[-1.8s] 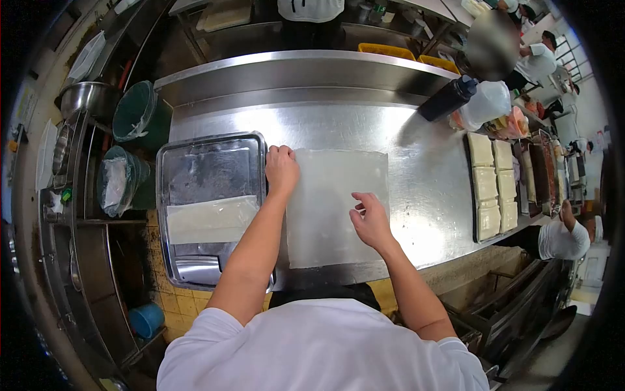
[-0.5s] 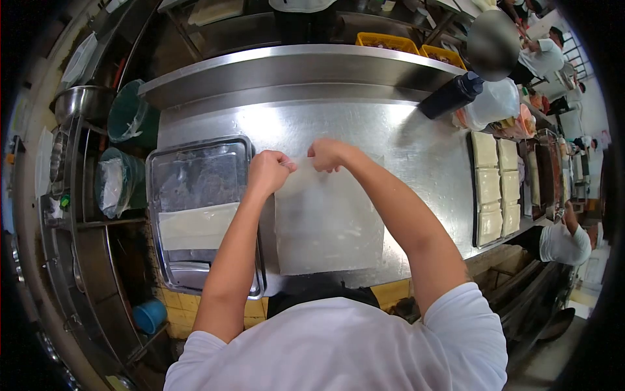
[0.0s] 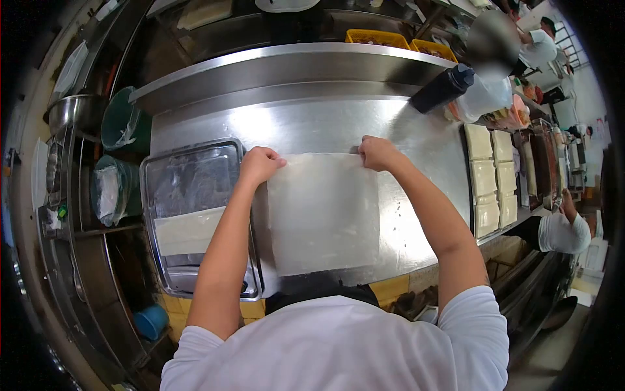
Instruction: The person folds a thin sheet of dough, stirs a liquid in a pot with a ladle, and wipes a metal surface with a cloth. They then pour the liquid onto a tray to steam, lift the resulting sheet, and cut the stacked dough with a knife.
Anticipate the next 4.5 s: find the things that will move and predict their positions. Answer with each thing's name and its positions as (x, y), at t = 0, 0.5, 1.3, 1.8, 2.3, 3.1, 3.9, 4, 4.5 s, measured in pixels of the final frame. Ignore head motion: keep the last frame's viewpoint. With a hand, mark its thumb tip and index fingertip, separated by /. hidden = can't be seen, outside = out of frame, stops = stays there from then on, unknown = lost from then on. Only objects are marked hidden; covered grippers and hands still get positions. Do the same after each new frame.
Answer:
thin white dough sheet: (324, 213) (327, 218) (324, 230) (321, 232) (318, 232) (324, 231) (331, 251) (334, 267) (328, 277)
left hand: (284, 163)/(276, 161) (276, 176)/(272, 173) (281, 235)/(279, 227) (264, 203)/(261, 197) (287, 204)/(278, 196) (285, 200)/(281, 198) (279, 247)/(273, 240) (278, 261)/(274, 254) (276, 289)/(275, 282)
right hand: (368, 157)/(364, 156) (379, 174)/(380, 172) (361, 207)/(378, 188) (260, 226)/(266, 198) (334, 204)/(348, 184) (370, 198)/(362, 194) (388, 234)/(387, 231) (390, 249)/(389, 244) (366, 275)/(362, 266)

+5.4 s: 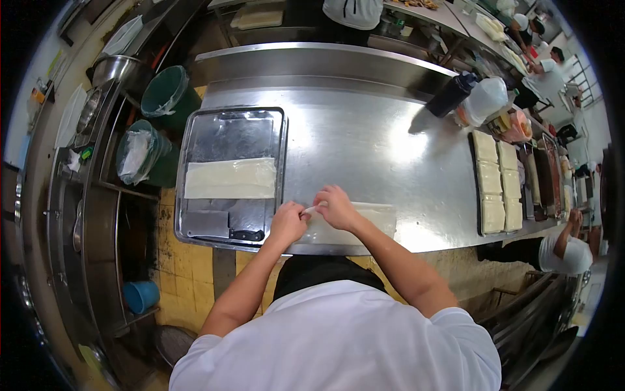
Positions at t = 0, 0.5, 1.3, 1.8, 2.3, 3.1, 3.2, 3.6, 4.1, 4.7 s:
thin white dough sheet: (347, 225) (348, 222) (448, 237) (276, 213) (229, 185) (230, 177) stops
left hand: (307, 215)/(302, 213) (313, 211)/(306, 213) (479, 224)/(469, 220) (216, 179)/(214, 183) (178, 172)/(180, 174) (180, 163)/(183, 166) (182, 164)/(184, 167) (188, 176)/(180, 170) (190, 187)/(187, 179) (261, 255)/(263, 244)
right hand: (317, 207)/(318, 203) (372, 239)/(370, 236) (417, 236)/(414, 226) (327, 214)/(322, 210) (259, 173)/(258, 172) (256, 163)/(256, 164) (256, 164)/(257, 166) (257, 167)/(264, 162) (246, 203)/(254, 196) (282, 260)/(289, 252)

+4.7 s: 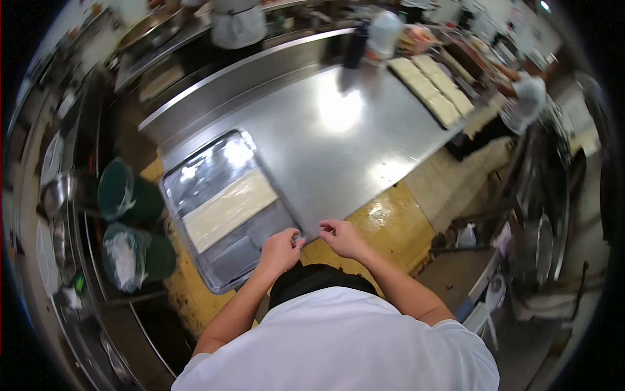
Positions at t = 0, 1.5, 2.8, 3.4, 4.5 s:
long metal ladle: hidden (559, 218) (553, 248) (546, 251) (550, 261)
left hand: (303, 242)/(298, 233) (514, 230)/(517, 226) (546, 233)/(547, 232) stops
right hand: (322, 233)/(322, 225) (517, 233)/(515, 235) (554, 262)/(553, 263) (539, 263)/(541, 265) (549, 276)/(547, 278)

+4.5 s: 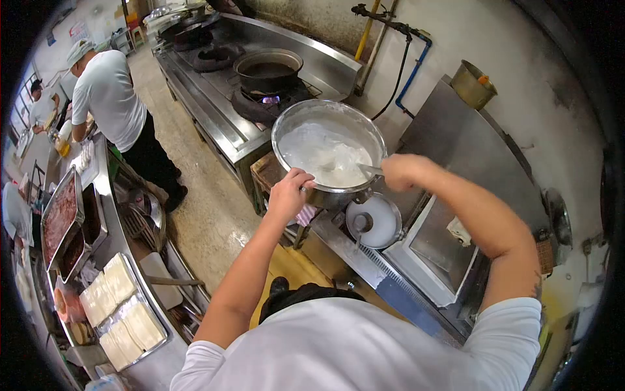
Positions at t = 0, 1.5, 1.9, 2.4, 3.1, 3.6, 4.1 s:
long metal ladle: (371, 170) (354, 165) (347, 180) (366, 171) (364, 170) (350, 179) (373, 168)
right hand: (400, 183)/(401, 184) (380, 194)/(380, 190) (376, 185)/(381, 190) (399, 183)/(404, 188) (392, 191)/(395, 194) (363, 188)/(376, 198) (392, 203)/(392, 215)

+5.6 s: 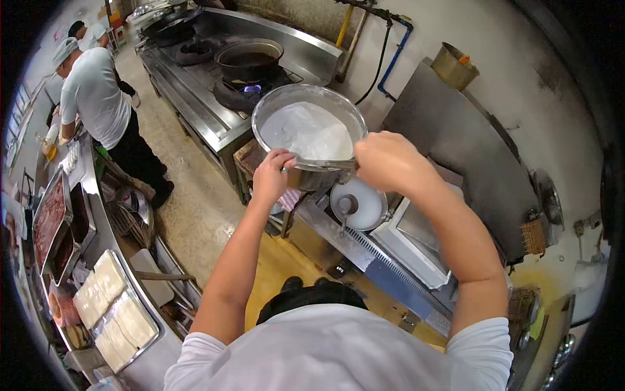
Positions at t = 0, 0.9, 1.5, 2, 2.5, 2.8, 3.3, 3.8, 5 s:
long metal ladle: (340, 164) (350, 153) (339, 152) (342, 141) (352, 158) (373, 169) stops
off-white cloth: (455, 193) (455, 193) (455, 193) (455, 193) (455, 193) (455, 193) (455, 193) (453, 203) (435, 244)
steel steamer lid: (435, 223) (435, 223) (435, 223) (435, 223) (435, 223) (435, 223) (435, 223) (461, 215) (414, 244)
left hand: (294, 162)/(292, 157) (293, 162)/(292, 156) (294, 163)/(293, 157) (293, 162)/(293, 155) (296, 163)/(293, 155) (336, 207)/(337, 189) (402, 264)/(403, 255) (409, 275)/(409, 266) (297, 361)/(292, 353)
right hand: (372, 167)/(373, 168) (365, 154)/(371, 155) (358, 174)/(362, 187) (362, 200)/(365, 194) (359, 177)/(363, 178) (389, 195)/(397, 180) (458, 242)/(459, 240) (460, 199)/(460, 205) (449, 271)/(462, 269)

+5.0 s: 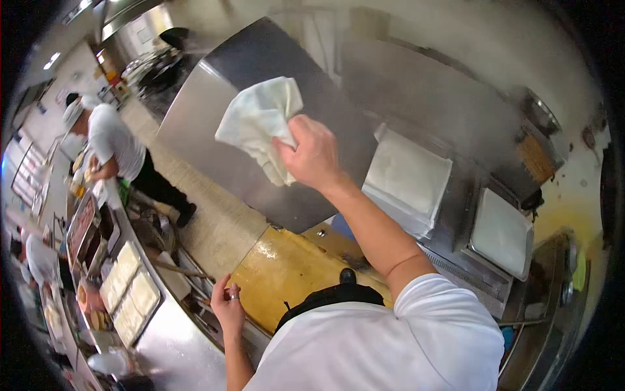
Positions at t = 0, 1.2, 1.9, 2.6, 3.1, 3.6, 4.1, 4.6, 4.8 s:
off-white cloth: (262, 125) (166, 359) (163, 361) (162, 355) stops
steel steamer lid: (262, 137) (183, 346) (182, 350) stops
left hand: (234, 287)/(230, 278) outside outside (211, 379)/(206, 374) (277, 355)/(273, 346) (379, 328)/(374, 319) (433, 304)/(431, 295) (393, 297)/(391, 287) (369, 300)/(367, 291)
right hand: (277, 140)/(293, 136) (160, 356)/(157, 350) (155, 359)/(152, 352) (204, 346)/(204, 339) (284, 338)/(286, 329) (387, 317)/(388, 310) (442, 303)/(442, 298) (410, 296)/(411, 292) (388, 299)/(390, 293)

